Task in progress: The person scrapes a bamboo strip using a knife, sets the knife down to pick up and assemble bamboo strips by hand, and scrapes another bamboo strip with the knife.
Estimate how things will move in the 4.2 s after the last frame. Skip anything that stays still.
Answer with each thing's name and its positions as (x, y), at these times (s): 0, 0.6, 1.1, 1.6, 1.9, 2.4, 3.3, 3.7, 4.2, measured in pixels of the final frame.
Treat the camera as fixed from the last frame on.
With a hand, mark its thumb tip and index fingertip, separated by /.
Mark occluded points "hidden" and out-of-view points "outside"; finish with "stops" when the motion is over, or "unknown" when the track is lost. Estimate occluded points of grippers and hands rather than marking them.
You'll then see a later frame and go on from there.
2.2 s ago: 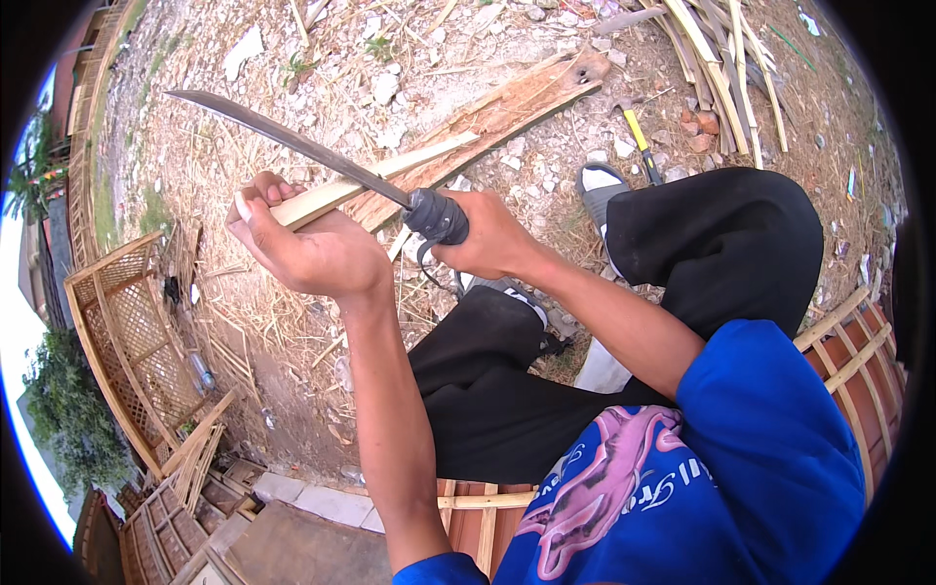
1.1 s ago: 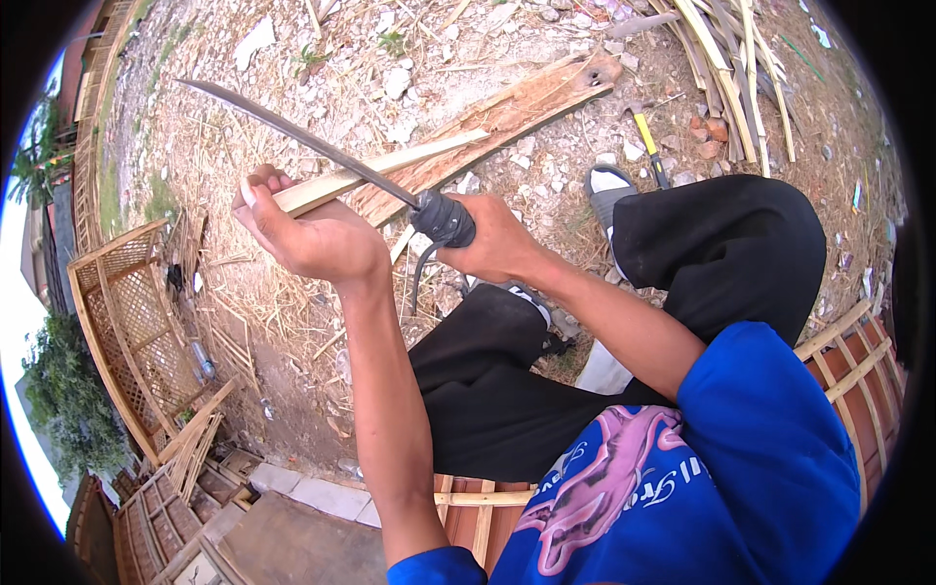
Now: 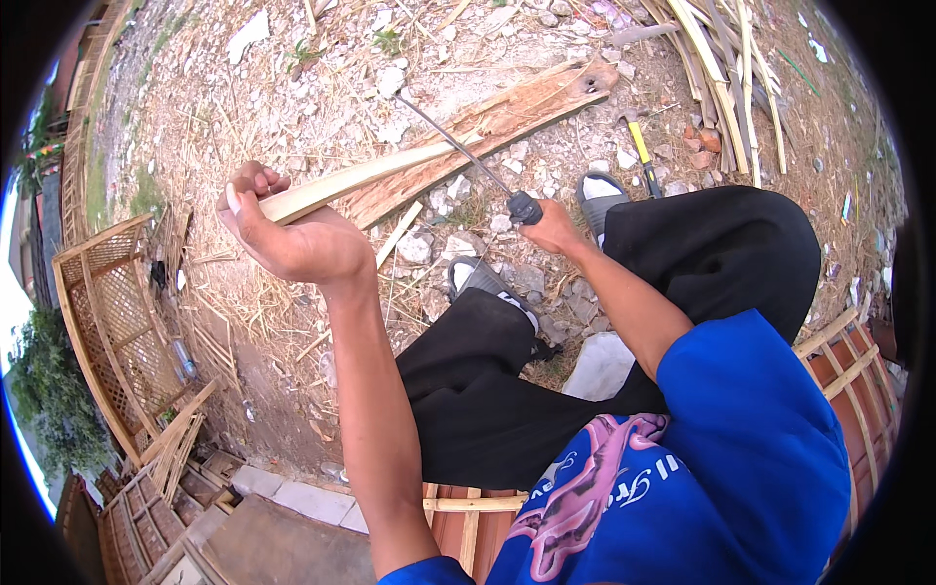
long knife with black wrapped handle: (480, 164) (483, 169) (488, 166) (431, 176) (503, 166) (504, 177) (433, 179) (311, 213) (355, 186)
pale bamboo strip: (363, 174) (381, 179) (381, 167) (362, 168) (376, 161) (374, 166) (311, 202) stops
left hand: (225, 199)/(245, 179) (234, 190)/(253, 186) (228, 192)/(254, 185) (212, 194)/(238, 186) (226, 184)/(249, 179) (217, 195)/(239, 189) (171, 240)/(198, 240) (165, 245)/(189, 239) (173, 238)/(207, 240)
right hand: (515, 232)/(517, 220) (520, 228)/(525, 221) (516, 232)/(520, 224) (508, 239)/(509, 226) (529, 235)/(537, 233) (530, 243)/(534, 241) (481, 245)/(486, 234) (405, 278)/(404, 257) (426, 253)/(432, 242)

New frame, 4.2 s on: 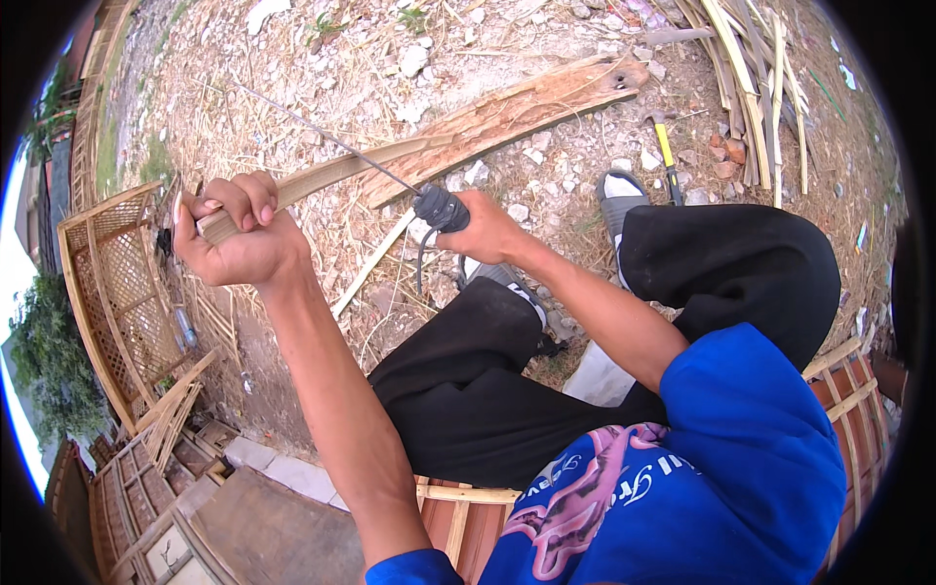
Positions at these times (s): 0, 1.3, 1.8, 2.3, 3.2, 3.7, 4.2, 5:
long knife with black wrapped handle: (373, 164) (451, 166) (446, 163) (375, 158) (441, 151) (463, 156) (427, 170) (479, 172)
left hand: (176, 210)/(212, 212) (187, 202)/(217, 205) (182, 202)/(214, 202) (203, 181)/(223, 193) (206, 173)/(222, 201) (207, 170)/(225, 199) (194, 175)/(211, 205) (193, 174)/(209, 204)
right hand: (441, 238)/(448, 227) (487, 230)/(492, 222) (486, 228)/(488, 219) (452, 225)/(455, 210) (482, 220)/(493, 218) (507, 221)/(513, 218) (482, 233)/(481, 216) (512, 238)/(514, 227)

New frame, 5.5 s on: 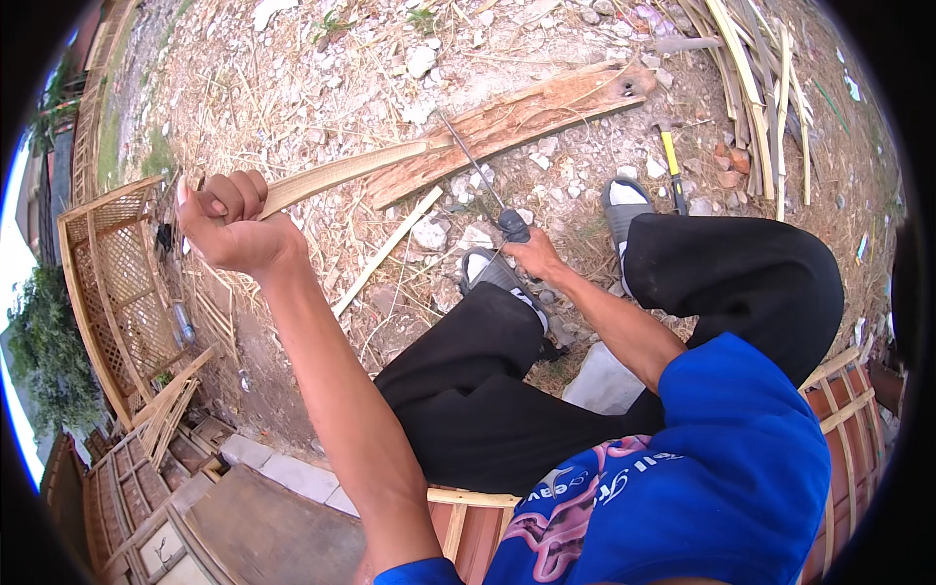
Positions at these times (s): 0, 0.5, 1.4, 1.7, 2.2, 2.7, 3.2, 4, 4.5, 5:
long knife with black wrapped handle: (483, 175) (364, 181) (462, 166) (384, 188) (456, 173) (484, 166) (483, 170) (357, 186) (377, 203) (375, 181)
left hand: (184, 190)/(213, 224) (181, 193)/(223, 225) (179, 212)/(214, 230) (175, 211)/(209, 235) (183, 204)/(216, 228) (176, 208)/(209, 229) (184, 209)/(214, 230) (183, 247)/(206, 236) (187, 257)/(209, 241) (191, 253)/(212, 240)
right hand: (505, 246)/(509, 248) (432, 256)/(434, 240) (499, 232)/(507, 233) (455, 259)/(455, 241) (490, 242)/(497, 238) (519, 232)/(526, 232) (518, 235)/(523, 222) (443, 254)/(439, 229) (450, 274)/(450, 249) (449, 245)/(446, 222)

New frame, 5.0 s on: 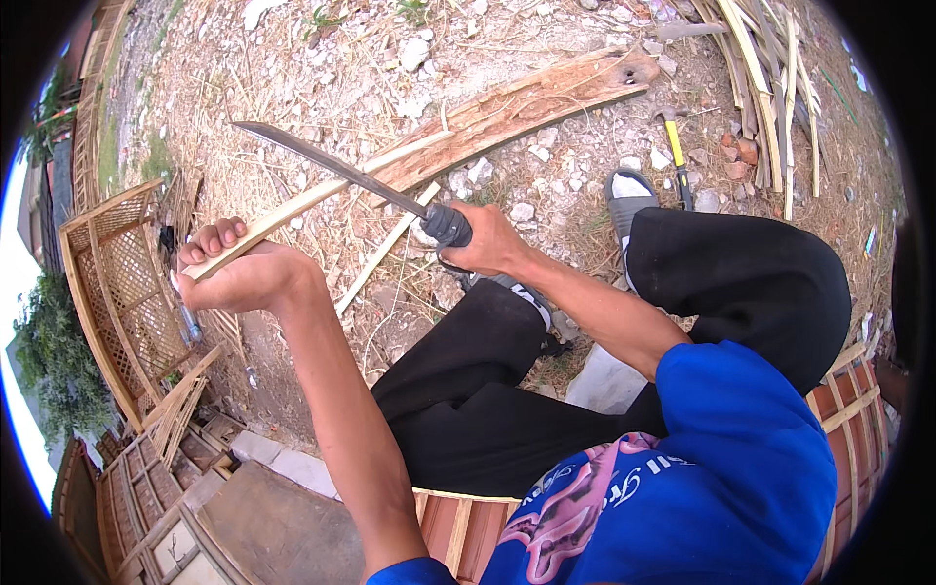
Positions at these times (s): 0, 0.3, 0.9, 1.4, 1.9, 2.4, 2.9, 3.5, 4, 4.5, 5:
long knife with black wrapped handle: (369, 183) (335, 185) (338, 183) (422, 154) (416, 157) (430, 153) (452, 146) (450, 156) (419, 163) (466, 185) (347, 208)
pale bamboo strip: (312, 196) (316, 194) (315, 191) (319, 181) (318, 186) (316, 189) (314, 181) (317, 174) (316, 181) (312, 196) (311, 190)
left hand: (182, 274)/(201, 260) (181, 266)/(211, 249) (170, 267)/(206, 244) (161, 269)/(200, 236) (175, 274)/(202, 252) (168, 269)/(199, 243) (169, 263)/(201, 236) (158, 254)/(191, 231) (165, 264)/(194, 243) (179, 297)/(193, 276) (173, 279)/(190, 262)
right hand: (447, 246)/(443, 222) (426, 255)/(427, 231) (424, 249)/(419, 219) (471, 228)/(474, 211) (467, 225)/(465, 208) (476, 215)/(474, 201) (484, 211)/(488, 203) (493, 224)/(495, 209) (469, 236)/(468, 220) (520, 245)/(522, 231) (439, 255)/(436, 231)

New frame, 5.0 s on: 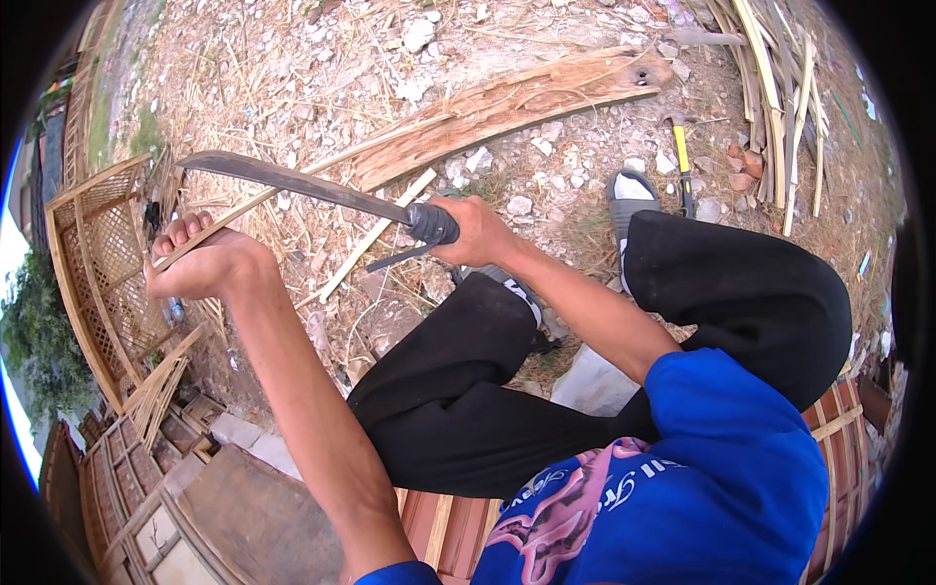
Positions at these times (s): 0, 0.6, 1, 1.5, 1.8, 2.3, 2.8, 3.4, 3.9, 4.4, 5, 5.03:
long knife with black wrapped handle: (336, 193) (441, 186) (471, 149) (398, 178) (502, 166) (407, 164) (455, 147) (471, 138) (420, 158) (487, 155) (396, 168) (419, 162)
pale bamboo strip: (300, 174) (295, 178) (293, 179) (297, 171) (296, 172) (300, 173) (300, 173) (304, 168) (299, 170) (300, 176) (295, 193) (294, 194)
left hand: (149, 269)/(168, 250) (147, 270)/(167, 248) (150, 265)/(172, 247) (142, 262)/(167, 239) (144, 259)/(168, 238) (152, 248)/(172, 240) (154, 250)/(174, 240) (149, 246)/(181, 231) (144, 247)/(172, 236) (150, 257)/(173, 245) (140, 274)/(172, 251) (139, 275)/(172, 250)
right hand: (432, 247)/(429, 222) (473, 260)/(470, 239) (514, 222)/(518, 207) (474, 249)/(474, 228) (540, 230)/(544, 220) (462, 245)/(457, 220) (508, 214)/(509, 199) (516, 203)/(523, 193) (488, 222)/(488, 208) (515, 226)/(522, 232) (460, 239)/(458, 222) (469, 236)/(468, 219)

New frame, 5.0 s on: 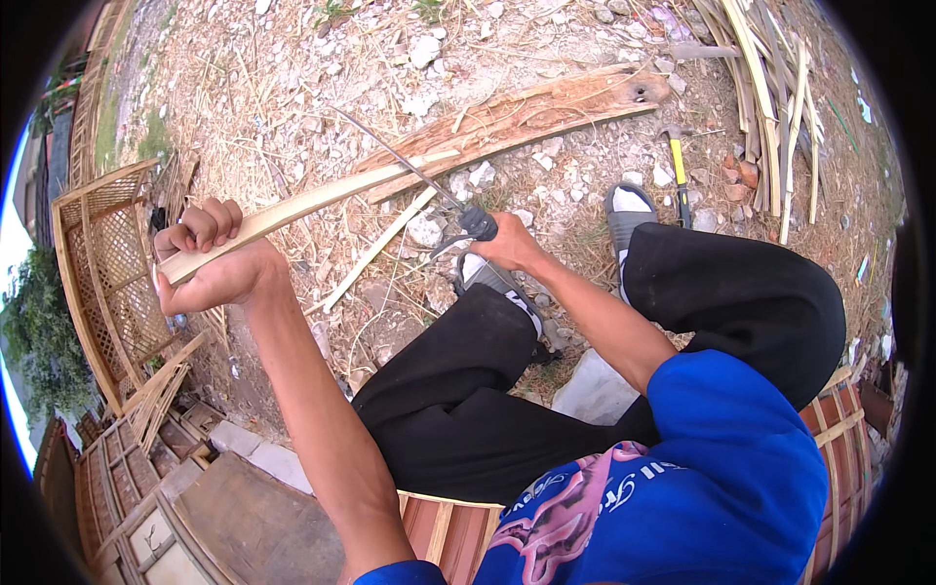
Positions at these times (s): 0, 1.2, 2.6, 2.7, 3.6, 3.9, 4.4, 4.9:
long knife with black wrapped handle: (423, 177) (318, 193) (280, 199) (306, 185) (336, 180) (364, 172) (396, 167) (430, 165)
left hand: (155, 269)/(188, 248) (160, 269)/(204, 241) (158, 266)/(203, 241) (158, 271)/(203, 244) (167, 274)/(213, 246) (165, 263)/(214, 237) (170, 264)/(214, 241) (168, 272)/(212, 250)
right hand: (471, 248)/(470, 232) (416, 262)/(413, 237) (387, 281)/(373, 245) (393, 279)/(381, 247) (418, 259)/(421, 240) (434, 251)/(441, 233) (455, 243)/(463, 233) (474, 232)/(481, 228)

